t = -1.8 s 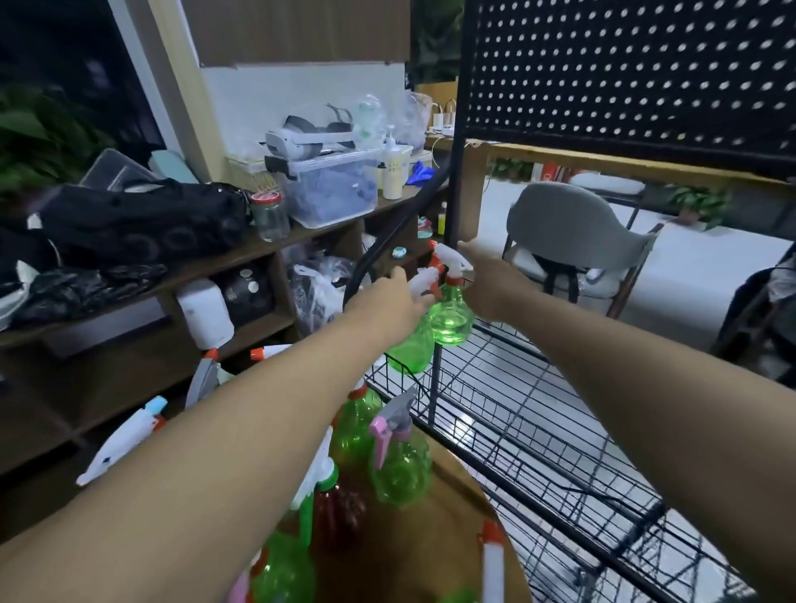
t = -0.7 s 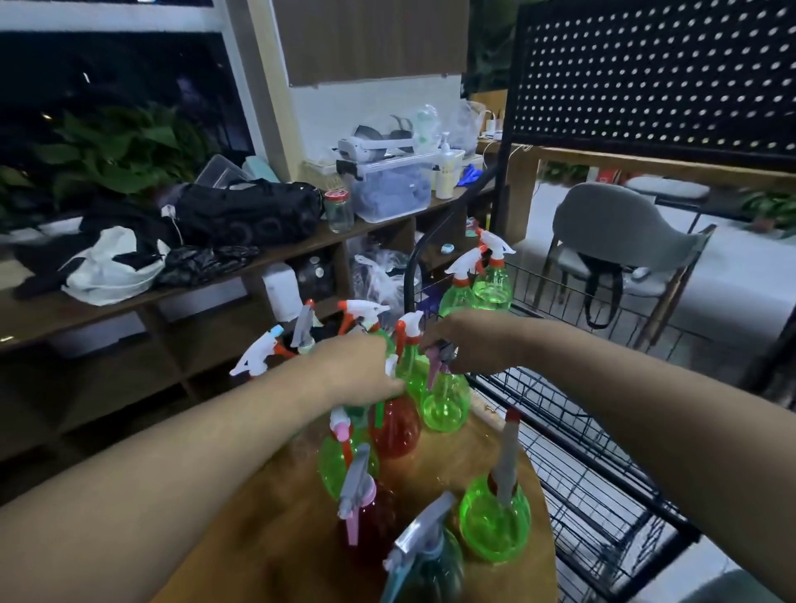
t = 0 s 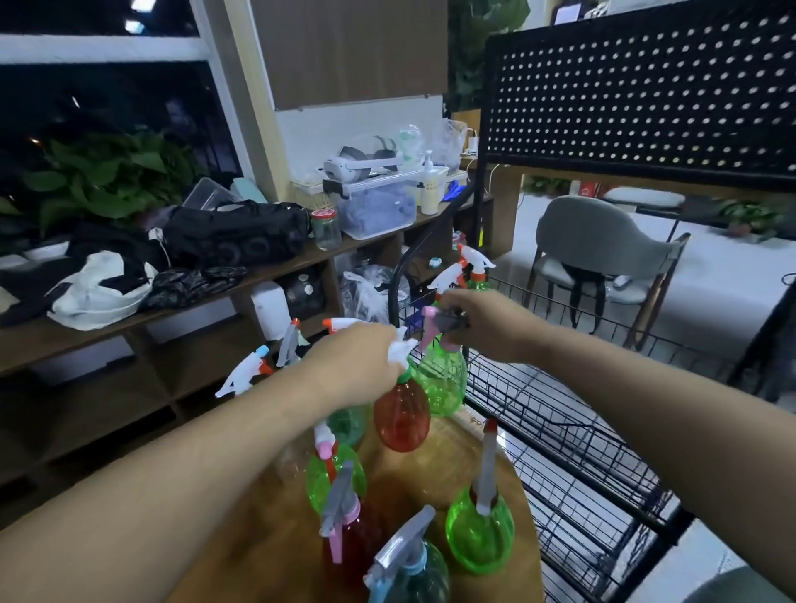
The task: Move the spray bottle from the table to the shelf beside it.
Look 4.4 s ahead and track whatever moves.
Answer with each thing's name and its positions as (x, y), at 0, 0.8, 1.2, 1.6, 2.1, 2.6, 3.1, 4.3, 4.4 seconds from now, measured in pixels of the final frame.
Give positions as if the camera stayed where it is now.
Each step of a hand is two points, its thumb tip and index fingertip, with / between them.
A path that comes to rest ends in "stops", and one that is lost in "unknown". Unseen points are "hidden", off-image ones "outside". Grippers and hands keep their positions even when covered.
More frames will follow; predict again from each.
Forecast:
red spray bottle with white and green head: (402, 405) (476, 301) (456, 341) (442, 341) stops
green spray bottle with grey and pink head: (439, 370) (521, 290) (491, 307) (487, 319) stops
clear spray bottle with white and orange head: (294, 458) (294, 458) (294, 458) (294, 458) (294, 458) (294, 458) (274, 461) (335, 386) (364, 368)
green spray bottle with white head and pink nozzle: (335, 472) (335, 472) (335, 472) (335, 472) (335, 472) (335, 472) (335, 472) (409, 384) (435, 370)
left hand: (402, 360)/(385, 357) (477, 262)/(460, 256) (465, 295)/(460, 290) (445, 296)/(447, 279) (447, 288)/(431, 271) (383, 331)/(372, 325) (286, 391)/(266, 376) (334, 315)/(330, 306) (358, 301)/(356, 291)
right hand: (456, 339)/(456, 327) (529, 260)/(528, 252) (503, 281)/(500, 271) (495, 295)/(491, 279) (479, 277)/(481, 248) (421, 320)/(409, 282) (314, 411)/(325, 394) (412, 323)/(404, 319) (440, 308)/(431, 297)

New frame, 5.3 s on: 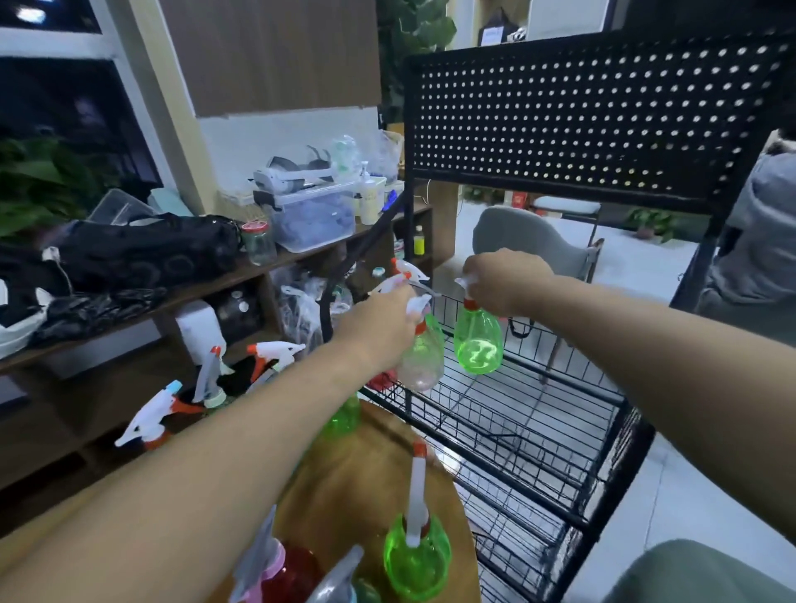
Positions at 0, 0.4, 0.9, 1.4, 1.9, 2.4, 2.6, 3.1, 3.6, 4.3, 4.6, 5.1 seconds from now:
clear spray bottle with white and orange head: (420, 354) (416, 371) (417, 378) (406, 353) stops
green spray bottle with white head and pink nozzle: (478, 333) (462, 334) (462, 339) (471, 327) stops
green spray bottle with white head and blue nozzle: (153, 423) (153, 423) (153, 423) (153, 423) (153, 423) (145, 480) (137, 482) (171, 463) (330, 419) (457, 373) (463, 365) (460, 366)
teal spray bottle with grey head and white collar: (265, 451) (265, 451) (265, 451) (265, 451) (265, 451) (265, 451) (261, 453) (290, 425) (438, 394) (510, 373) (508, 369) (511, 360)
left hand: (415, 305)/(411, 290) (397, 340)/(416, 318) (411, 343)/(419, 305) (360, 343)/(342, 310) (183, 400)/(167, 377) (140, 427)/(128, 434) (131, 426)/(120, 435) (167, 375)/(153, 394) (324, 319)/(311, 334) (449, 314)/(440, 324) (456, 316)/(449, 324) (451, 323)/(445, 309)
right hand: (477, 285)/(477, 289) (470, 288)/(462, 276) (472, 303)/(471, 278) (424, 305)/(425, 287) (293, 365)/(282, 339) (255, 404)/(256, 404) (262, 401)/(252, 407) (311, 353)/(302, 364) (449, 309)/(448, 319) (512, 316)/(504, 306) (513, 321)/(508, 306) (519, 321)/(522, 297)

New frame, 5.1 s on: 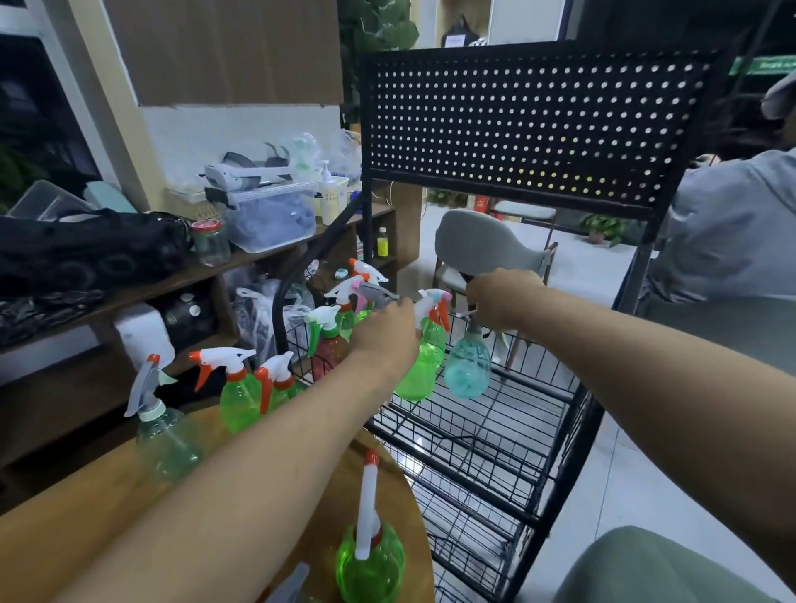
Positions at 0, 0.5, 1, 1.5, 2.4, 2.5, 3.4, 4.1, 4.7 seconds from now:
green spray bottle with white head and blue nozzle: (417, 369) (423, 328) stops
teal spray bottle with grey head and white collar: (468, 362) (468, 366) (467, 392) stops
teal spray bottle with grey and blue head: (290, 587) (290, 587) (290, 587) outside (404, 440) (420, 407) (412, 405) (409, 398) (409, 398)
bright green spray bottle with white and orange head: (369, 553) (369, 553) (369, 553) (367, 562) (454, 387) (468, 363) (455, 388) (444, 404) (444, 404)
pale teal spray bottle with grey head and orange nozzle: (164, 431) (164, 431) (164, 431) (164, 431) (164, 431) (164, 431) (164, 431) (164, 431) (140, 452)
green spray bottle with white and orange head: (281, 380) (281, 380) (281, 380) (281, 380) (281, 380) (281, 380) (281, 380) (281, 380) (239, 440)
left hand: (407, 326)/(402, 312) (400, 348)/(390, 326) (301, 410)/(280, 415) outside/(261, 601) (401, 358)/(410, 338) (416, 325)/(424, 305) (401, 366)/(415, 347) (196, 373)/(165, 395) (138, 379)/(125, 385)
right hand: (475, 323)/(478, 299) (463, 312)/(465, 308) (367, 386)/(359, 382) (384, 513)/(334, 531) (474, 309)/(453, 304) (487, 287)/(465, 281) (465, 331)/(450, 332) (325, 364)/(308, 361) (257, 400)/(264, 382)

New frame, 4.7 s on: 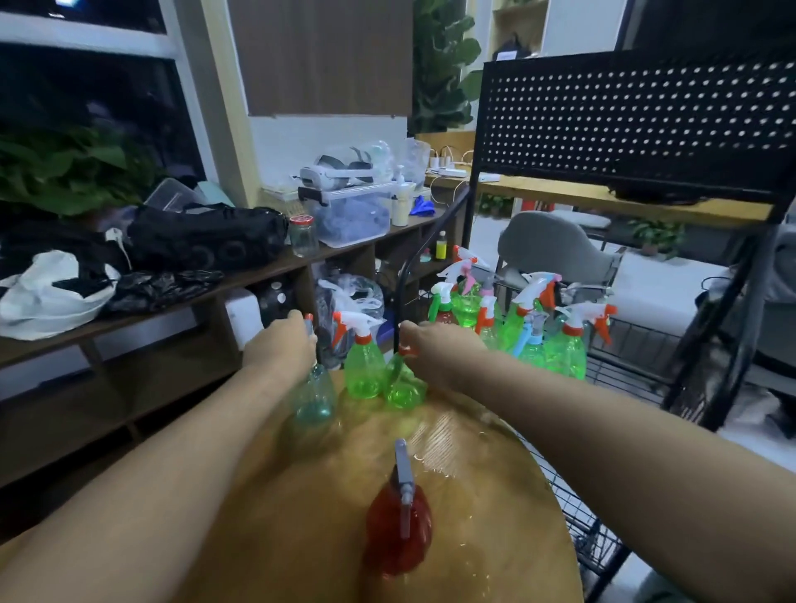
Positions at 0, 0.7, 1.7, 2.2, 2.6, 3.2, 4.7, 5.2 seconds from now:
pale teal spray bottle with grey head and orange nozzle: (312, 389) (383, 380) (737, 327) (683, 353) (696, 362) (741, 353) stops
green spray bottle with white and orange head: (405, 379) (475, 366) (709, 321) (667, 334) (656, 330) stops
green spray bottle with white and orange head: (363, 363) (363, 363) (363, 363) (363, 363) (363, 363) (363, 363) (417, 372) (625, 311)
red spray bottle with grey and pink head: (399, 520) (399, 520) (399, 520) (399, 520) (399, 520) (399, 520) (451, 435) (654, 346)
left hand: (309, 329)/(296, 334) (352, 301)/(349, 300) (660, 274)/(659, 268) (651, 325)/(647, 312) (686, 334)/(673, 326) (601, 311)/(592, 296) (406, 306)/(396, 304) (570, 245)/(558, 237)
right hand: (408, 352)/(409, 340) (511, 312)/(503, 318) (712, 254)/(693, 262) (682, 304)/(658, 303) (711, 273)/(653, 268) (660, 273)/(612, 269) (490, 382)/(499, 382) (668, 296)/(709, 298)

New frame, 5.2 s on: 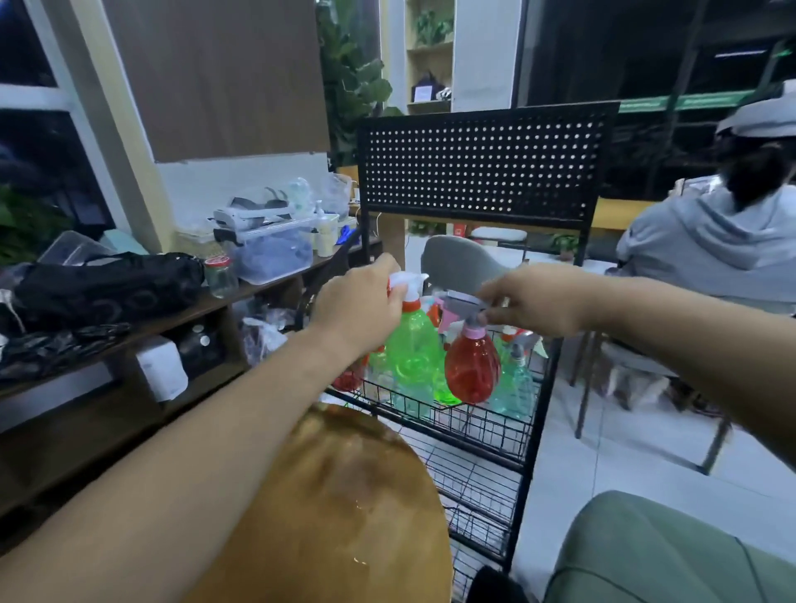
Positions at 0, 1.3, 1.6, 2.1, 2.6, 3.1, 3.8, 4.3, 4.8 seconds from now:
pale teal spray bottle with grey head and orange nozzle: (512, 383) (512, 383) (512, 383) (522, 359) (521, 365) (508, 369) stops
green spray bottle with white and orange head: (414, 339) hidden (481, 345) (481, 346) (481, 346) (481, 346) (481, 346) (481, 346) (471, 379)
red spray bottle with grey and pink head: (471, 359) (513, 414) (513, 414) (515, 416) (516, 418) (516, 423) (508, 419) stops
left hand: (401, 282)/(395, 276) (491, 375)/(492, 346) (512, 380)/(494, 348) (516, 380)/(506, 376) (517, 380)/(506, 381) (531, 382)/(503, 369) (499, 379)/(485, 363) (473, 363)/(455, 341) (463, 356)/(457, 352)
right hand: (476, 318)/(506, 316) (538, 322)/(520, 325) (533, 315)/(524, 316) (521, 344)/(533, 342) (521, 328)/(527, 339) (544, 307)/(514, 313) (527, 319)/(502, 312) (532, 313)/(498, 319) (518, 349)/(505, 341)

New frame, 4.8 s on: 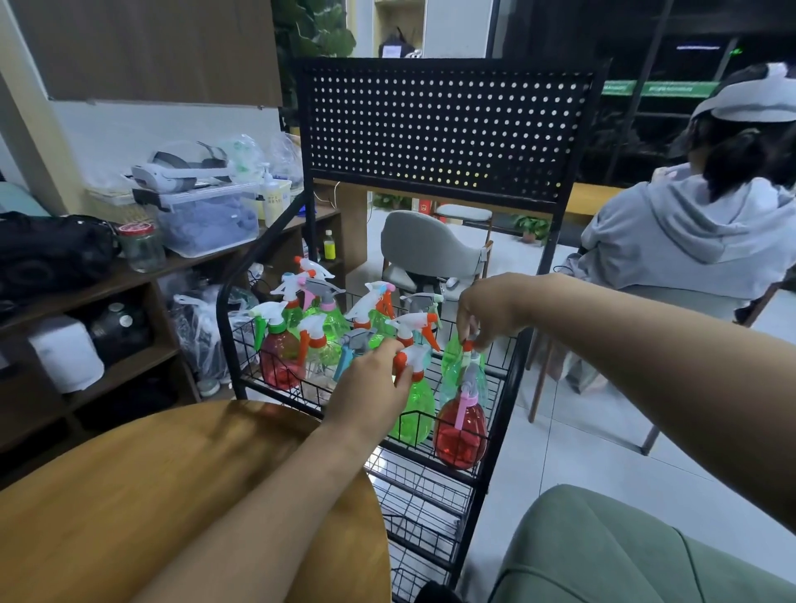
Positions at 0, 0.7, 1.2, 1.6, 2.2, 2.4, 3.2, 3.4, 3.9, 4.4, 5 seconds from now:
green spray bottle with white head and blue nozzle: (364, 318) (364, 318) (364, 318) (364, 318) (364, 318) (351, 330) stops
teal spray bottle with grey head and white collar: (423, 306) (423, 306) (423, 306) (423, 306) (423, 306) (409, 316) (423, 328) stops
teal spray bottle with grey and blue head: (354, 351) (354, 351) (354, 351) (363, 376) (360, 382) stops
bright green spray bottle with white and orange head: (409, 333) (402, 341) (397, 342) (394, 357) stops
left hand: (411, 359)/(404, 353) (418, 374)/(414, 361) (411, 359)/(391, 345) (364, 343)/(365, 319) (358, 302)/(361, 290) (363, 306)/(363, 295) (353, 299)/(369, 307) (371, 295)/(366, 305) (357, 314)/(358, 305) (353, 312)/(359, 301) (364, 315)/(360, 298)
right hand: (475, 349)/(461, 339) (414, 314)/(419, 326) (412, 296)/(411, 303) (402, 326)/(394, 314) (447, 283)/(412, 284) (432, 297)/(419, 305) (428, 300)/(422, 297) (429, 302)/(416, 295) (407, 318)/(390, 315) (433, 303)/(410, 303) (449, 289)/(406, 293)

